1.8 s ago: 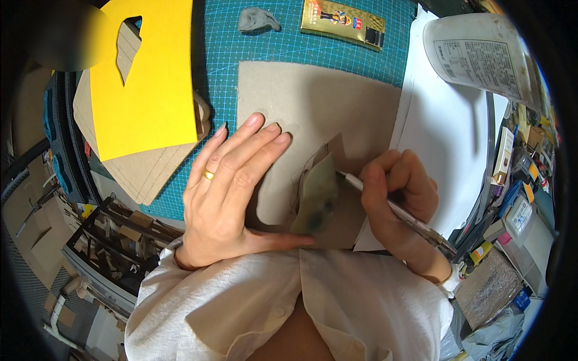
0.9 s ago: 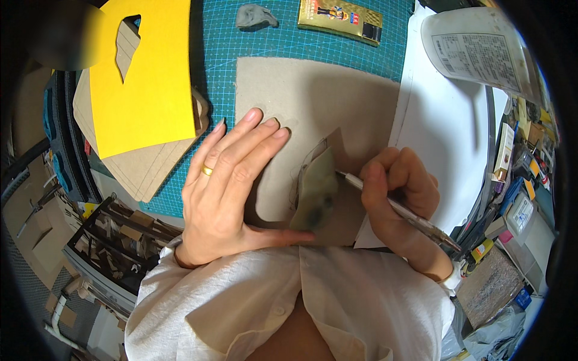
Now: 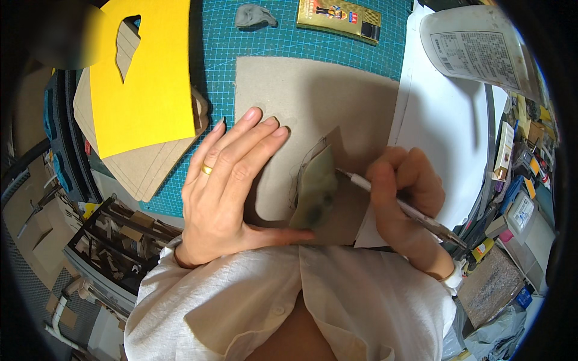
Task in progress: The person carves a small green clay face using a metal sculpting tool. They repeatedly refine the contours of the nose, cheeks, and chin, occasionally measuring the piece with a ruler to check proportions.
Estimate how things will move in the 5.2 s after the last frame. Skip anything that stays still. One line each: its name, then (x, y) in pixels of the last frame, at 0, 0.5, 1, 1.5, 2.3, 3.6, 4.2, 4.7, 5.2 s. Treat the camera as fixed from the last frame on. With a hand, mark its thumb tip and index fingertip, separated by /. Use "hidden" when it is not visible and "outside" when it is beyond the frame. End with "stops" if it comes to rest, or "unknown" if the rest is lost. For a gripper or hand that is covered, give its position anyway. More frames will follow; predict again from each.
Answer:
white and silver mechanical pencil: (402, 207) (394, 211) (395, 214) (396, 216) (396, 217) (394, 219) stops
right hand: (368, 167)/(390, 190) (360, 172)/(383, 194) (362, 174)/(385, 197) (360, 174)/(384, 198) (359, 175)/(380, 198) (357, 179)/(379, 200) stops

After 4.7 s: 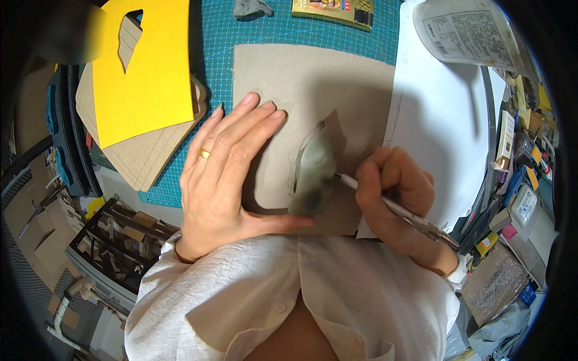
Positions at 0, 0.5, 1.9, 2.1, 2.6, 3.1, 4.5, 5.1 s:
white and silver mechanical pencil: (396, 208) (396, 209) (396, 209) (396, 210) (405, 205) (410, 203) (400, 207) (400, 209)
pale green carving piece: (314, 172) (314, 172) (314, 172) (314, 172) (314, 172) (318, 161) hidden (321, 155)
right hand: (357, 167)/(378, 189) (356, 166)/(377, 188) (356, 168)/(379, 190) (357, 169)/(382, 192) (374, 158)/(395, 184) (386, 164)/(405, 186) (364, 169)/(387, 189) (365, 169)/(387, 191)

